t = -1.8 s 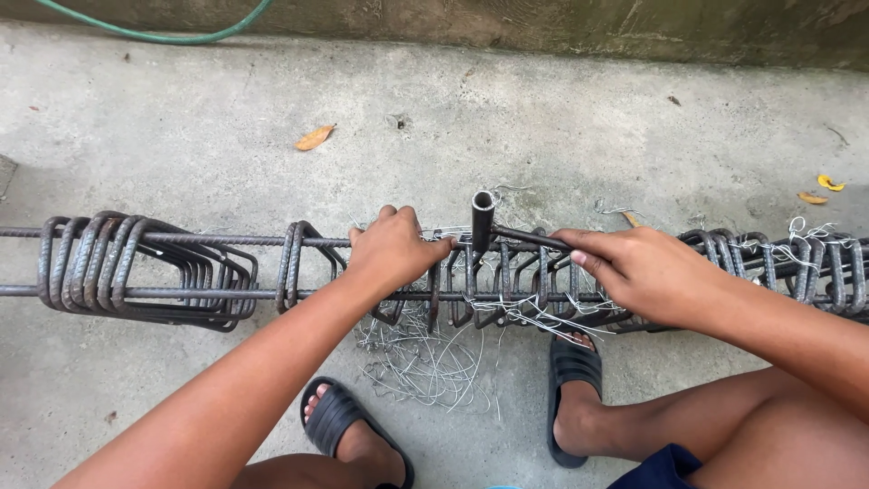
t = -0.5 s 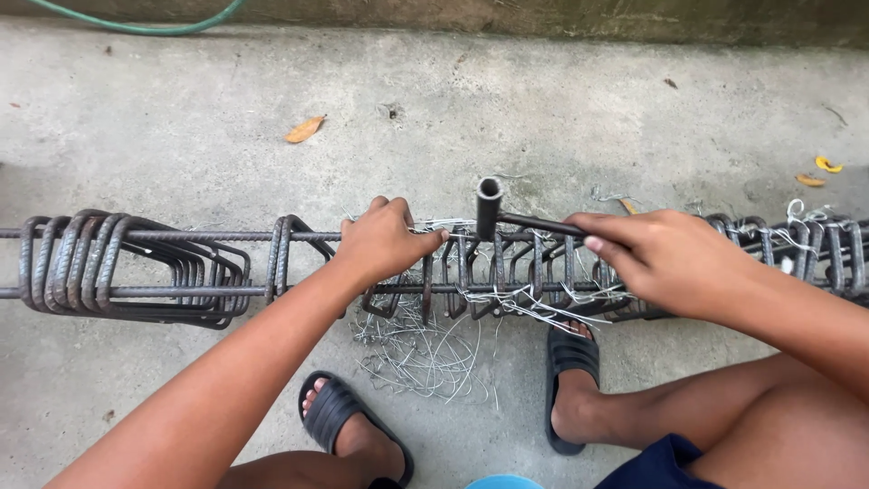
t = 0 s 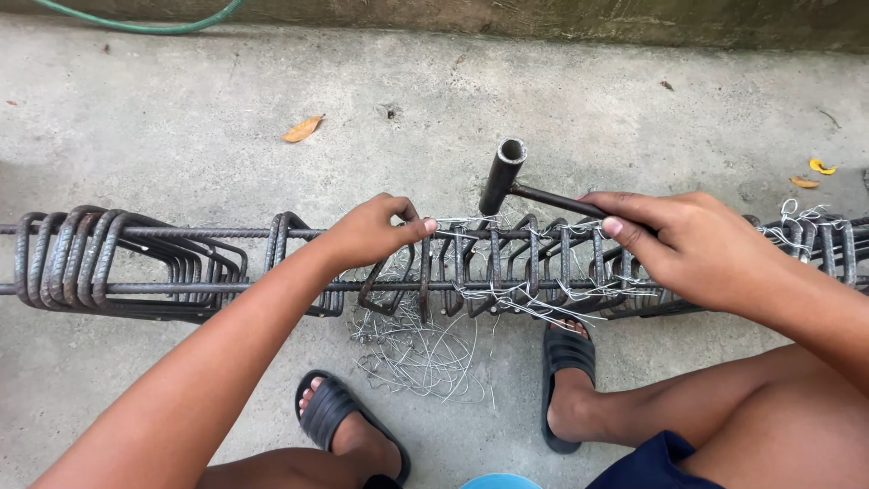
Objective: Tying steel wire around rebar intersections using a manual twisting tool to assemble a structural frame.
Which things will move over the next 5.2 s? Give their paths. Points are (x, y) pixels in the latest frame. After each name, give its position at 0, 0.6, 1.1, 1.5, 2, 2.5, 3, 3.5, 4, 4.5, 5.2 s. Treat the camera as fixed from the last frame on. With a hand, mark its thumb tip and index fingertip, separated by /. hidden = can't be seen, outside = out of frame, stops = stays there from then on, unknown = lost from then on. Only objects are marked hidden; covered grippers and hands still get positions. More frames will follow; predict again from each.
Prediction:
T-handled metal twisting tool: (546, 198) (543, 186) (537, 185) (522, 200) (521, 207) (523, 236) (524, 244) (533, 233) (535, 226) (543, 214) (548, 138)
left hand: (432, 224)/(410, 234) (401, 245)/(375, 265) (406, 218)/(405, 216) (424, 224)/(416, 227) (430, 229)/(417, 231) (431, 235)/(415, 237) (429, 237)/(408, 238) (425, 236)/(413, 233) (424, 234)/(410, 234) (418, 234)/(392, 234) (404, 251)/(390, 276)
right hand: (615, 228)/(590, 202) (612, 216)/(587, 189) (605, 215)/(576, 188) (592, 224)/(561, 200) (587, 234)/(559, 207) (585, 257)/(559, 236) (588, 271)/(561, 243) (582, 265)/(559, 237) (581, 264)/(560, 232) (603, 246)/(577, 220) (621, 179)/(596, 151)

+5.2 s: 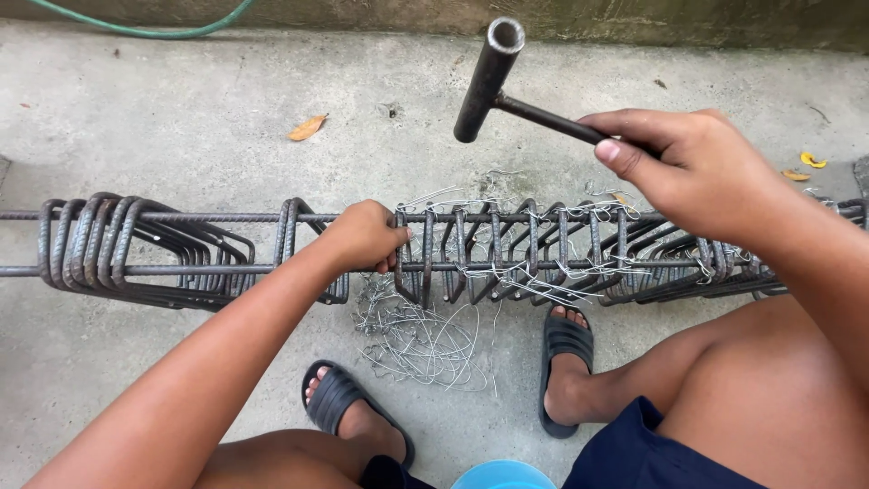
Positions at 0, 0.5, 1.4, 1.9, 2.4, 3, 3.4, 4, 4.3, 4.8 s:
T-handled metal twisting tool: (540, 118) (495, 168) (496, 180) (505, 196) (451, 257) (445, 341) (442, 331) (433, 349) (433, 350) (443, 301)
right hand: (609, 154)/(585, 129) (550, 193)/(530, 178) (550, 200)/(532, 186) (565, 212)/(540, 199) (505, 253)/(483, 246) (507, 309)/(464, 306) (509, 312)/(463, 308) (502, 325)/(462, 317) (499, 318)/(460, 311) (504, 290)/(477, 277)

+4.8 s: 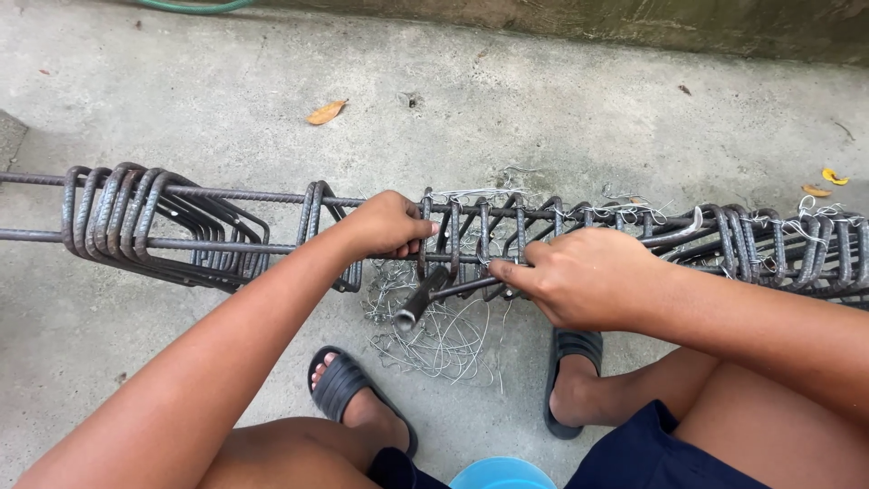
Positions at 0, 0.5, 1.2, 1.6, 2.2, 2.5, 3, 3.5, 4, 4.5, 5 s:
T-handled metal twisting tool: (462, 288) (477, 307) (579, 182) (678, 175) (821, 164) (809, 166) (651, 173) (685, 125) (747, 176) (757, 138) (741, 183)
left hand: (430, 231)/(417, 247) (432, 232)/(416, 249) (430, 225)/(418, 248) (419, 225)/(410, 235) (394, 308)/(364, 303) (345, 312)/(331, 307) (351, 311)/(343, 311) (313, 351)/(306, 345) (306, 359)/(297, 356) (306, 350)/(295, 342) (334, 331)/(319, 322)
right hand: (525, 281)/(497, 267) (537, 291)/(506, 280) (650, 205)/(631, 189) unknown

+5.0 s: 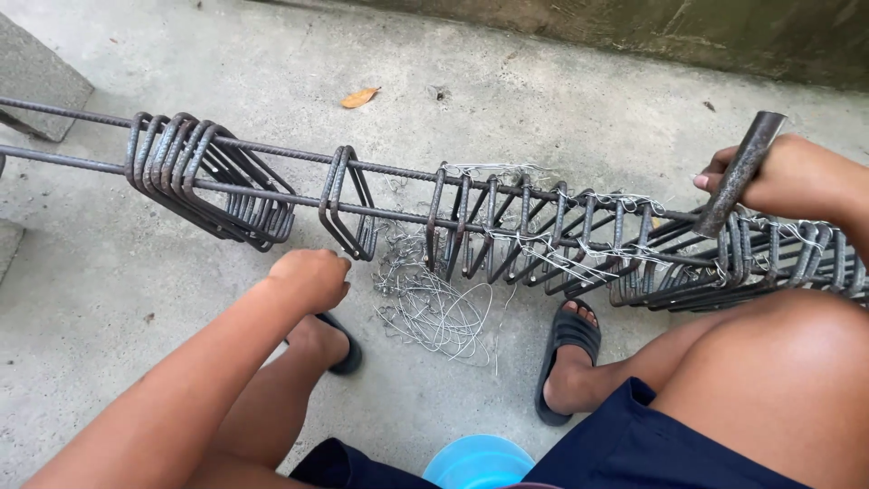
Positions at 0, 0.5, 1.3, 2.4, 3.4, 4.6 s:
T-handled metal twisting tool: (739, 177) (743, 177) (793, 207) (759, 194) (749, 193) (800, 167)
left hand: (342, 285)/(330, 277) (345, 286)/(336, 276) (352, 288)/(348, 291) (447, 338)/(443, 341) (441, 372)/(435, 367) (500, 305)/(506, 304)
right hand: (701, 192)/(717, 185) (701, 192)/(714, 202) (741, 203)/(753, 218) (713, 210)/(712, 218) (711, 206)/(705, 214) (745, 174)/(737, 180)

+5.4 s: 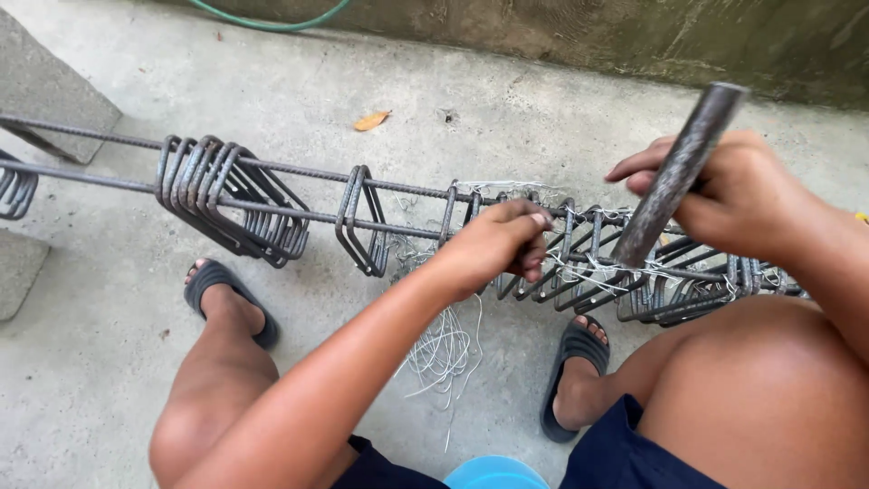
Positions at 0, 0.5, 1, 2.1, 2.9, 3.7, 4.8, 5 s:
T-handled metal twisting tool: (676, 177) (582, 239) (605, 263) (631, 218) (618, 274) (605, 238) (551, 374) (529, 344)
short piece of tie wire: hidden (534, 214) (553, 228) (535, 239) (558, 280) hidden (470, 342) (471, 358)
left hand: (541, 222)/(553, 229) (521, 189)/(549, 215) (529, 224)/(546, 245) (522, 232)/(527, 278) (544, 262)/(537, 308) (544, 296)/(531, 271) (467, 354)/(466, 372) (489, 368)/(487, 384)
right hand: (640, 190)/(624, 184) (587, 240)/(560, 230) (558, 255)/(590, 258) (579, 221)/(599, 237) (567, 274)/(588, 269) (569, 233)/(614, 266) (558, 378)/(574, 380) (546, 351)/(557, 349)

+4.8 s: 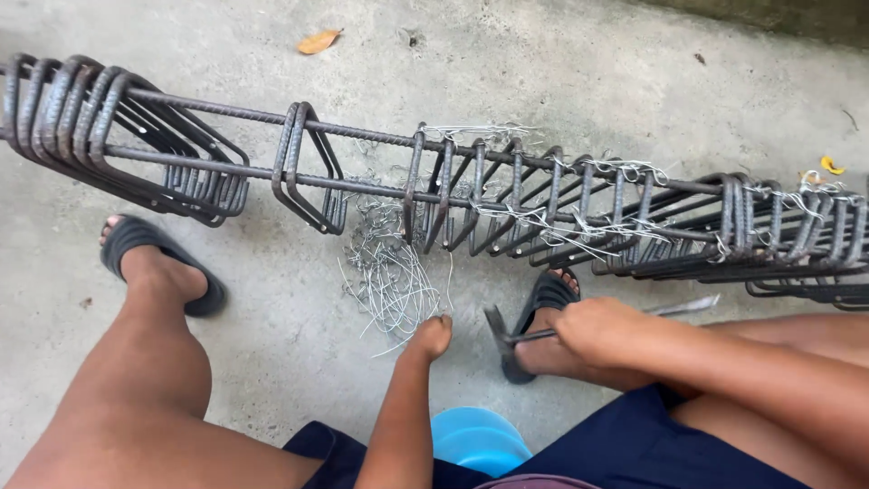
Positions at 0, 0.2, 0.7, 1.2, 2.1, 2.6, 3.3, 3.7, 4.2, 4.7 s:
T-handled metal twisting tool: (540, 334) (516, 302) (506, 308) (450, 285) (449, 300) (452, 307) (453, 304) (457, 288) (450, 286) (439, 291)
short piece of tie wire: (449, 296) (451, 312) (406, 302) (428, 304) (429, 308) (428, 315) (427, 314) (428, 314) (392, 302) (379, 300)
left hand: (447, 310)/(445, 327) (471, 323)/(467, 338) (414, 306)/(417, 322) (429, 312)/(440, 333) (434, 314)/(432, 332) (432, 319)/(430, 333) (432, 333)/(428, 337) (430, 323)/(427, 338) (389, 308)/(418, 312) (371, 276)/(399, 266)
right hand: (549, 339)/(563, 339) (534, 309)/(544, 305) (524, 313)/(528, 307) (458, 299)/(472, 315) (458, 315)/(469, 327) (462, 321)/(475, 330) (460, 319)/(473, 330) (467, 307)/(478, 319) (457, 309)/(462, 300) (379, 314)/(381, 302)

